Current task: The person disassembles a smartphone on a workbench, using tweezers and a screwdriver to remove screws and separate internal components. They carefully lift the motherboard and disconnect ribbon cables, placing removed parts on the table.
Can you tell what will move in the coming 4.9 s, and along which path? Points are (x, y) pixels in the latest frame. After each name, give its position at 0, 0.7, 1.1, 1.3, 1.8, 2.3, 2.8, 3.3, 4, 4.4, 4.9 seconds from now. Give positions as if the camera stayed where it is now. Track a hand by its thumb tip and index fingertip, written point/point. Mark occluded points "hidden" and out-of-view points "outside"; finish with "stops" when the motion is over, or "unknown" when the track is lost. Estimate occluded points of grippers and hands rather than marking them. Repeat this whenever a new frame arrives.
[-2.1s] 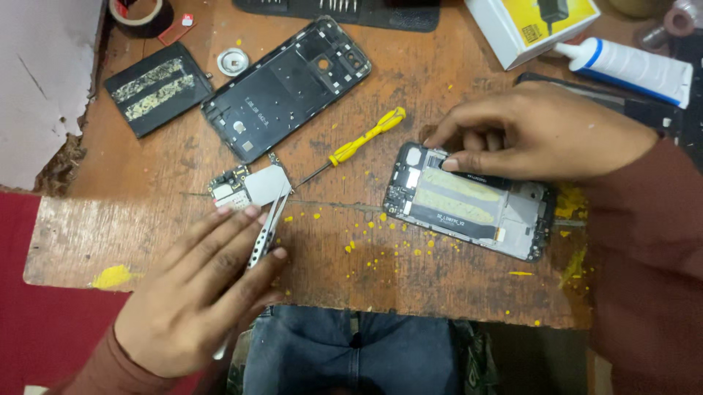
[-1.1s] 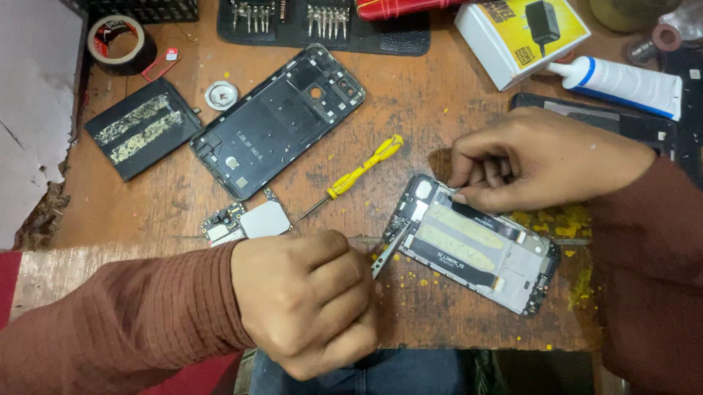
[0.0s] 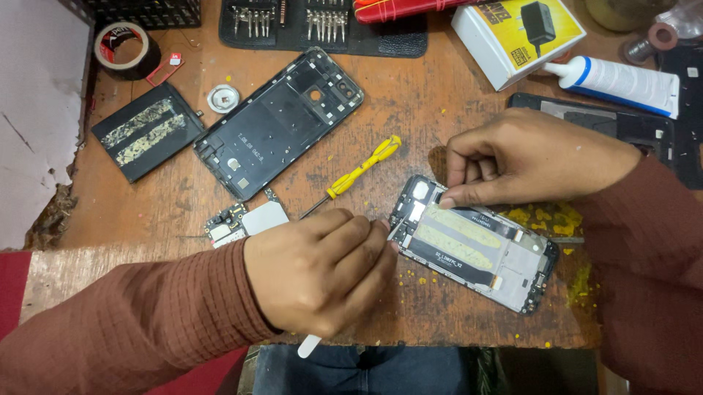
silver metal tweezers: (351, 285) (357, 282) (358, 283) (358, 282) (355, 285) (357, 282) (361, 270) (363, 268) (360, 263) (357, 249) (384, 261)
opened smartphone chassis with ribbon cables: (473, 245) (474, 246) (473, 247) (472, 246) (472, 246) (450, 252) (434, 253) (432, 253) (431, 251) (431, 249) (413, 263)
left hand: (365, 273)/(384, 238) (367, 286)/(384, 242) (364, 289)/(388, 239) (367, 286)/(388, 241) (363, 280)/(381, 247) (362, 277)/(387, 236) (359, 268)/(389, 220) (364, 267)/(391, 216) (362, 261)/(390, 218) (390, 234)/(391, 210) (401, 251)/(404, 233)
right hand: (445, 212)/(451, 193) (440, 242)/(441, 174) (429, 244)/(431, 171) (425, 246)/(426, 175) (428, 242)/(410, 176) (424, 222)/(438, 168) (418, 215)/(444, 168) (421, 213)/(436, 173) (428, 211)/(438, 170) (436, 218)/(435, 166) (433, 237)/(446, 181)

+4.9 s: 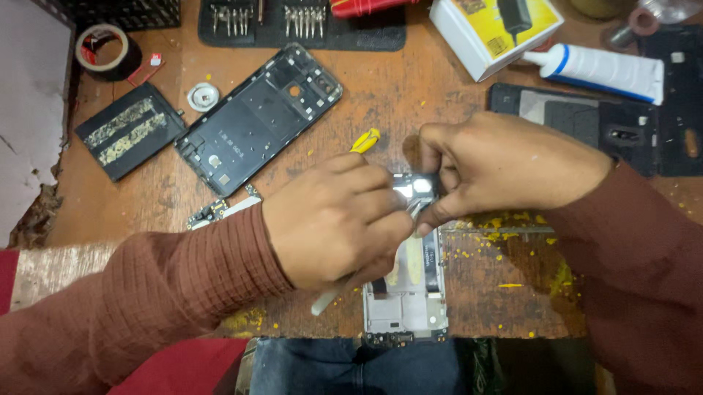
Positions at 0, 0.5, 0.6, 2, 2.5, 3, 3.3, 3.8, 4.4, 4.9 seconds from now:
silver metal tweezers: (370, 257) (366, 259) (367, 260) (393, 278) (392, 268) (388, 274) stops
left hand: (388, 247)/(389, 228) (391, 244)/(398, 221) (393, 244)/(400, 220) (405, 264)/(410, 233) (404, 247)/(403, 217) (386, 270)/(408, 226) stops

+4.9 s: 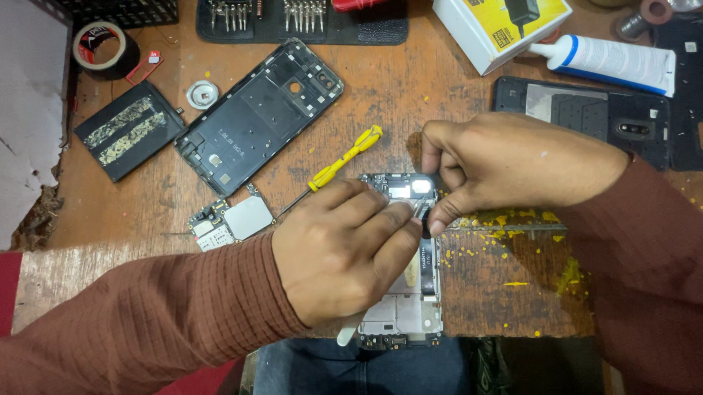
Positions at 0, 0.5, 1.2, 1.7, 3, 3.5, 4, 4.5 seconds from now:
silver metal tweezers: (383, 272) (391, 280) (361, 272) (361, 266) (372, 285) (347, 232) (350, 254) (336, 261)
opened smartphone chassis with ribbon cables: (400, 261) (397, 261) (393, 260) (396, 261) (395, 260) (424, 265) (487, 215) (485, 224)
left hand: (384, 269)/(411, 220) (407, 272)/(409, 235) (394, 249)/(384, 231) (390, 248)/(381, 230) (389, 254)/(390, 240) (371, 208)/(368, 191) (369, 241)/(380, 215) (363, 264)/(363, 240)
right hand: (429, 234)/(433, 170) (426, 231)/(428, 168) (424, 237)/(430, 173) (424, 237)/(430, 176) (420, 235)/(429, 179) (419, 219)/(406, 180) (452, 242)/(416, 175) (452, 230)/(409, 194)

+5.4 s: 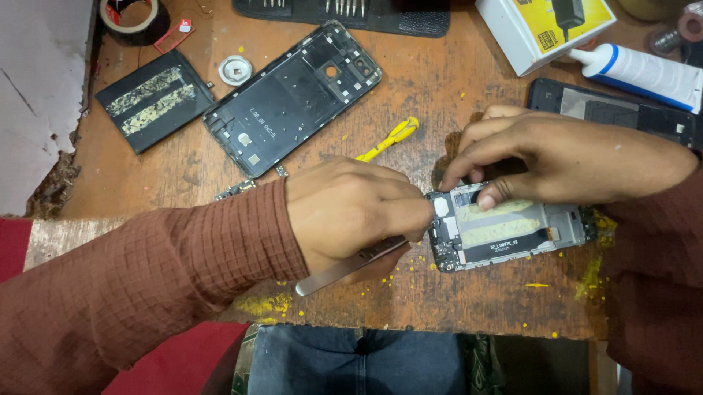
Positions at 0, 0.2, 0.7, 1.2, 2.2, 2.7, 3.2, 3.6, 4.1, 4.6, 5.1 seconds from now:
silver metal tweezers: (368, 255) (368, 253) (366, 265) (382, 284) (377, 273) (377, 274) (382, 276) (380, 272) (383, 274) (379, 271) (384, 275)
left hand: (392, 256)/(402, 234) (392, 252)/(402, 233) (390, 258)/(409, 244) (406, 276)/(398, 258) (407, 258)/(408, 247) (409, 263)/(407, 248) (412, 264)/(396, 243) (412, 262)/(397, 243) (409, 261)/(396, 239) (406, 253)/(396, 237) (411, 262)/(394, 243)
right hand: (479, 215)/(446, 191) (480, 215)/(441, 190) (478, 215)/(442, 192) (479, 217)/(443, 196) (476, 220)/(457, 197) (481, 289)/(449, 190) (479, 283)/(458, 198) (477, 282)/(459, 199) (477, 282)/(460, 199) (477, 283)/(459, 199) (473, 282)/(452, 195)

